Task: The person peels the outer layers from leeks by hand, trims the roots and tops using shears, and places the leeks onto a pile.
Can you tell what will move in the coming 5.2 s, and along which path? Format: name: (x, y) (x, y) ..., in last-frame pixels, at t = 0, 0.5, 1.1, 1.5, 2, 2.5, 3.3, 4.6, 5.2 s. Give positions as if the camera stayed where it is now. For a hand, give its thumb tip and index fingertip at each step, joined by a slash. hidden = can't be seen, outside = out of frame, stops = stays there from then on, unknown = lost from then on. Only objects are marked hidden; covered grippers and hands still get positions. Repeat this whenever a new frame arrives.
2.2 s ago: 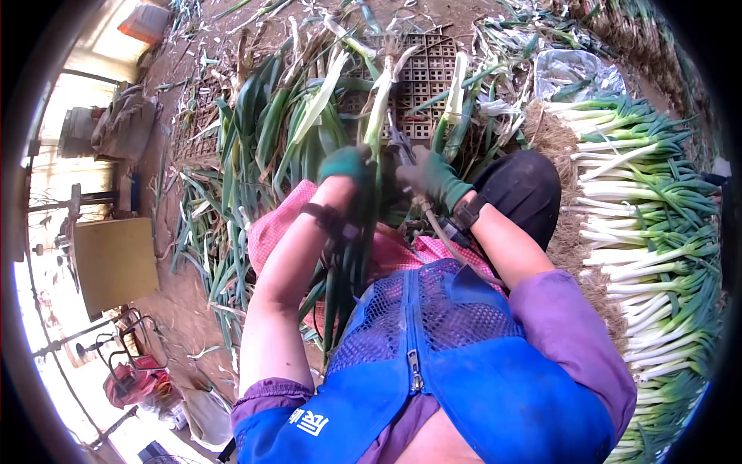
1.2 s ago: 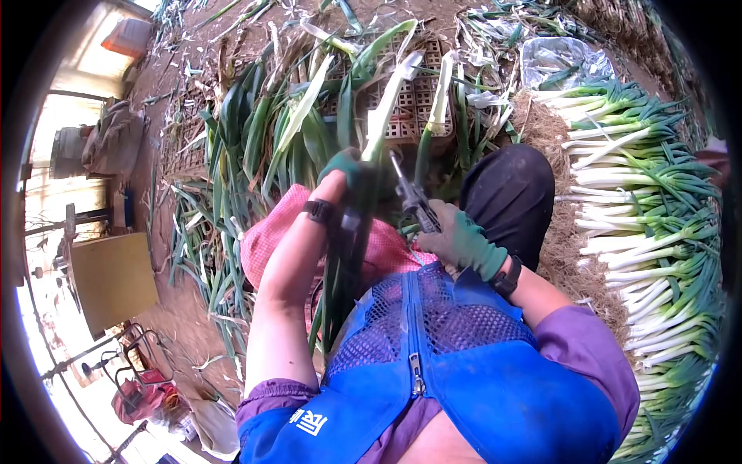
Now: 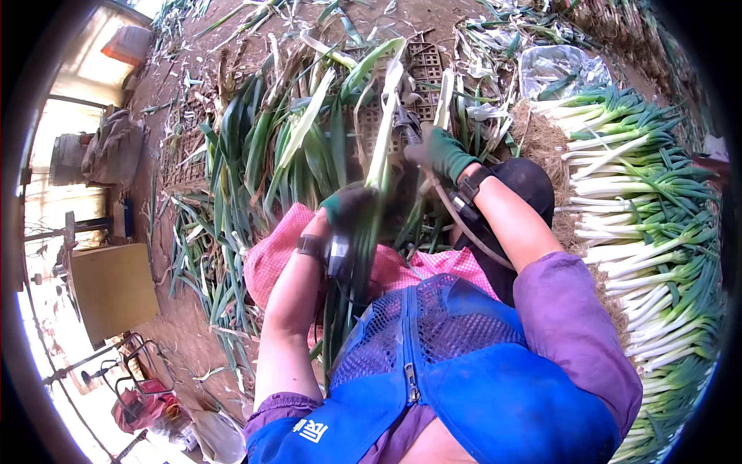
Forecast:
air gun with hose: (409, 125) (400, 129) (361, 129) (391, 133) (381, 175) (367, 121) (386, 113) (376, 159) (363, 89)
leek with pale loose sheath: (303, 128) (303, 116) (322, 97) (372, 140) (372, 140) (372, 140) (372, 140) hidden hidden
leek with green leaves: hidden hidden (305, 92) (320, 132) (346, 133) (353, 141) (381, 140) (380, 127) hidden
pair of slender leeks: hidden hidden hidden hidden (311, 128) (311, 128) (311, 128) (351, 129) (351, 128)
left hand: (374, 190)/(380, 191) (317, 136)/(313, 134) (332, 123)/(322, 119) (368, 150)/(365, 150) (350, 149)/(351, 146) (354, 164)/(355, 165) (375, 164)/(374, 168) (356, 151)/(354, 154) (355, 151)/(355, 157)
right hand: (412, 147)/(426, 138) (406, 152)/(418, 138) (374, 155)/(369, 139) (401, 158)/(408, 144) (402, 203)/(405, 186) (378, 139)/(385, 130) (391, 122)/(401, 117) (389, 182)/(392, 164) (371, 108)/(381, 93)

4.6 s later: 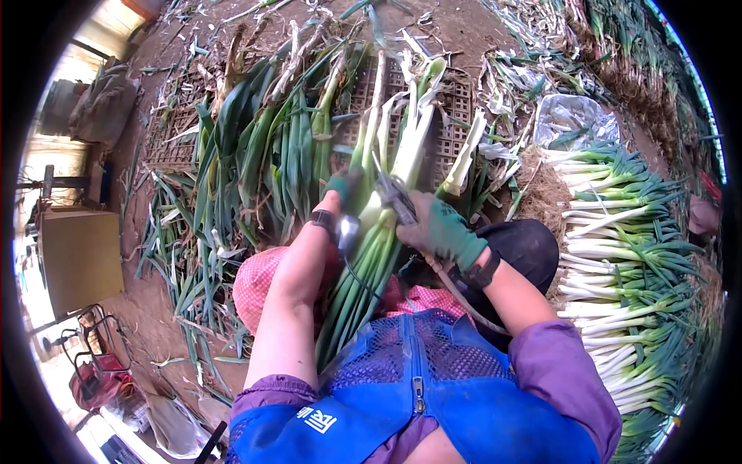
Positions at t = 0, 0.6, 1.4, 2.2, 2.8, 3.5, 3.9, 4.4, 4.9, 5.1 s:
air gun with hose: (394, 197) (392, 111) (404, 144) (387, 182) (383, 146) (388, 195) (365, 132) (370, 142) (362, 123) (361, 133)
pair of slender leeks: (368, 151) (370, 152) (389, 159) (385, 136) (385, 136) (385, 136) (385, 136) (385, 136) hidden hidden
leek with dry outer skin: (323, 122) (323, 122) (323, 122) (350, 133) (351, 171) (345, 157) (344, 147) (351, 158) (348, 154) (347, 154)
left hand: (363, 171)/(359, 173) (362, 171)/(359, 175) (388, 178)/(383, 173) (362, 170)/(370, 167) (363, 198)/(363, 189) (339, 164)/(318, 155) (352, 171)/(342, 164) (360, 169)/(359, 174) (364, 184)/(368, 179) (369, 177)/(370, 177)
right hand: (404, 226)/(409, 205) (397, 135)/(408, 119) (404, 157)/(416, 149) (396, 218)/(397, 197) (387, 170)/(396, 161) (390, 227)/(404, 208) (372, 157)/(385, 144) (380, 164)/(386, 148) (373, 150)/(378, 128) (376, 154)/(376, 133)

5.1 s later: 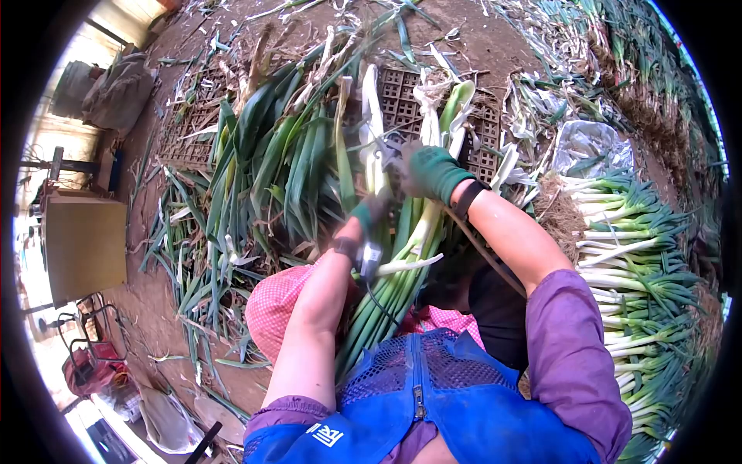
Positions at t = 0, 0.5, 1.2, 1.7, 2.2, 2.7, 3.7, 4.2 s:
air gun with hose: (394, 154) (435, 157) (437, 169) (440, 185) (418, 210) (385, 197) (373, 202) (354, 160)
bunch of leeks: (310, 130) (310, 130) (348, 173) (349, 141) (359, 154) (351, 157) (337, 155) (329, 155)
left hand: (397, 199)/(397, 199) (361, 155)/(341, 144) (420, 234)/(405, 227) (342, 168)/(332, 159) (362, 180)/(365, 176) (361, 184)/(365, 175) (332, 166)/(356, 175) (331, 167)/(353, 174)
right hand: (408, 179)/(409, 156) (442, 182)/(443, 166) (434, 203)/(444, 192) (438, 215)/(450, 200) (425, 243)/(430, 218) (401, 232)/(407, 212) (387, 230)/(392, 202) (368, 187)/(378, 171)

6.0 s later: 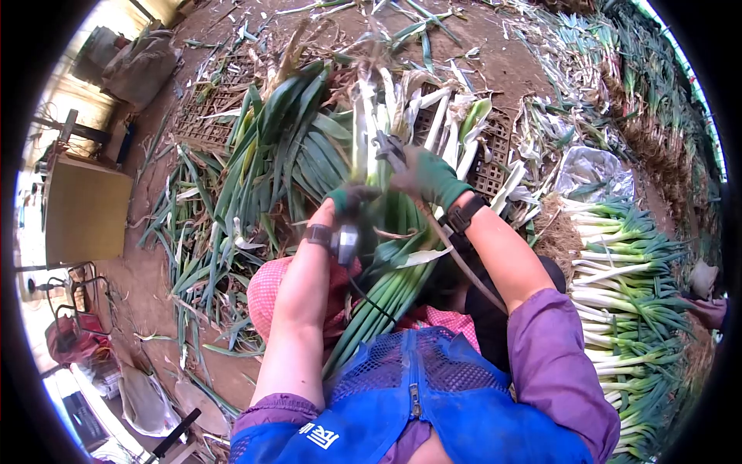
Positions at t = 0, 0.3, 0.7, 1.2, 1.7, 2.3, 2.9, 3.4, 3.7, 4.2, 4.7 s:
air gun with hose: (392, 152) (388, 139) (385, 139) (404, 129) (482, 167) (479, 168) (479, 168) (480, 181) (482, 181) (443, 215) (436, 171)
bunch of leeks: (365, 162) (372, 168) (370, 172) (379, 170) (353, 128) (376, 132) (344, 153) stops
left hand: (372, 200)/(380, 193) (375, 210)/(382, 203) (377, 215)/(391, 208) (385, 200)/(384, 200) (364, 149)/(364, 141) (382, 156)/(379, 153) (388, 179)/(366, 172) (402, 215)/(380, 200) (405, 187)/(388, 168) (401, 197)/(406, 195) (405, 192)/(401, 193)
right hand: (396, 175)/(407, 161) (391, 156)/(402, 147) (395, 156)/(404, 146) (407, 151)/(420, 140) (479, 179)/(493, 166) (401, 133)/(387, 136) (409, 175)/(407, 162) (462, 213)/(493, 187) (465, 211)/(495, 190) (449, 256)/(454, 223) (438, 198)/(444, 185)

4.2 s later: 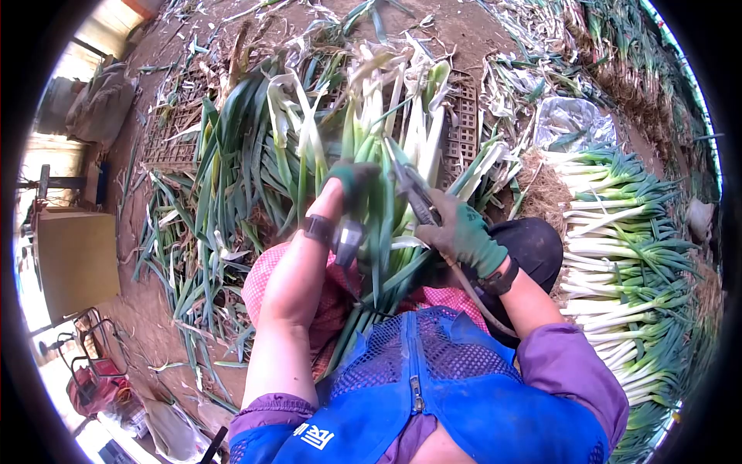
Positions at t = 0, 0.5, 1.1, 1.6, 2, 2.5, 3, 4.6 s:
air gun with hose: (412, 189) (397, 144) (392, 200) (435, 160) (448, 148) stops
bunch of leeks: (310, 145) (310, 145) (310, 145) (310, 145) (310, 145) (308, 152) (327, 148) (289, 115)
leeks with loose white skins: (365, 145) (364, 146) (361, 143) (362, 142) (387, 146) (439, 118) (410, 137) (410, 137)
left hand: (370, 178)/(376, 174) (373, 172)/(370, 174) (364, 183)/(365, 178) (366, 171)/(369, 172) (382, 179)/(384, 176) (333, 162)/(317, 162) (331, 144)/(344, 161) (292, 107)/(314, 94)
right hand: (427, 230)/(427, 195) (406, 172)/(411, 157) (417, 240)/(417, 195) (443, 197)/(459, 163) (391, 141)/(389, 146) (426, 112)/(431, 112) (377, 178)/(381, 153) (402, 129)/(387, 138)

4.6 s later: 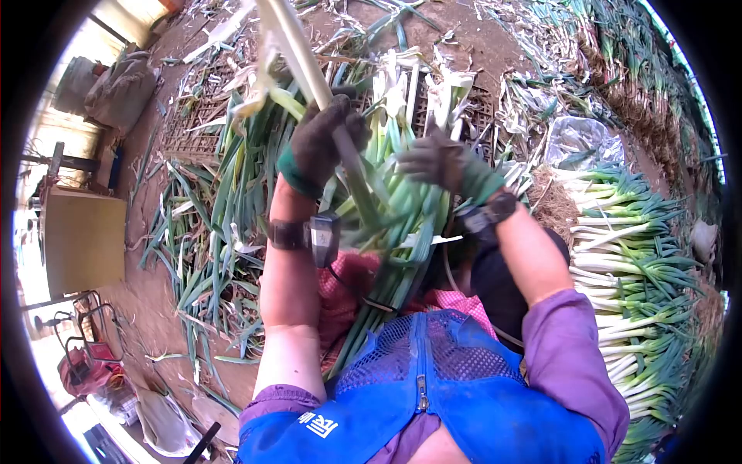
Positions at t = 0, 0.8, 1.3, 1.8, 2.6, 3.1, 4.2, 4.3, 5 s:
bunch of leeks: (330, 110) (370, 136) (239, 118) (325, 129) (364, 122) (347, 130) (410, 153) (399, 161) (329, 148)
leek outer leaf: (264, 90) (476, 72) (547, 178) (473, 17) hidden hidden hidden hidden hidden
long green leek leaves: hidden hidden hidden hidden hidden hidden hidden (456, 130) (552, 59)
left hand: (338, 102)/(355, 94) (378, 157)/(383, 180) (258, 100)/(259, 107) (343, 131)/(335, 134) (393, 141)/(393, 128) (364, 140)/(365, 129) (423, 182)/(420, 173) (432, 195)/(433, 173) (371, 172)/(377, 159)
right hand: (429, 134)/(414, 142) outside (587, 198)/(589, 199) (472, 86)/(472, 80) (393, 102)/(383, 101) (430, 161)/(446, 160) (420, 52)/(421, 46) (418, 37)/(418, 31) outside

